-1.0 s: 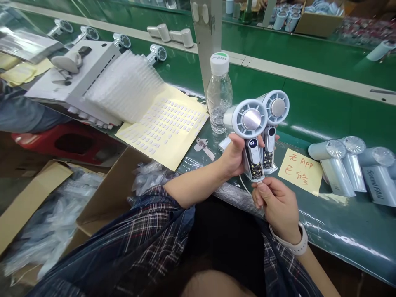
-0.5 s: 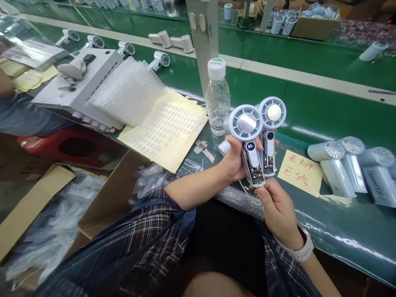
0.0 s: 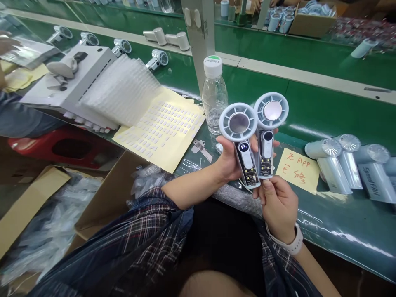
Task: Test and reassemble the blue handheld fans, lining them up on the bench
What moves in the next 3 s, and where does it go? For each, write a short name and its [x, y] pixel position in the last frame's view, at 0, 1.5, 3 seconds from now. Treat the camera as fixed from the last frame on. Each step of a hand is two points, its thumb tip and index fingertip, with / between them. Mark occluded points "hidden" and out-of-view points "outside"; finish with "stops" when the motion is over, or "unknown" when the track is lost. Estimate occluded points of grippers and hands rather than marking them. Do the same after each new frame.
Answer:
blue handheld fan with exposed circuit board: [243, 143] [292, 178] [277, 153]
blue handheld fan with exposed circuit board: [268, 132] [295, 141] [315, 170]
white charging cable: [249, 191] hidden [272, 196]
left hand: [222, 135]/[254, 153] [282, 186]/[280, 165] [282, 174]/[273, 158]
right hand: [264, 177]/[258, 186] [287, 188]/[297, 162] [300, 184]/[298, 171]

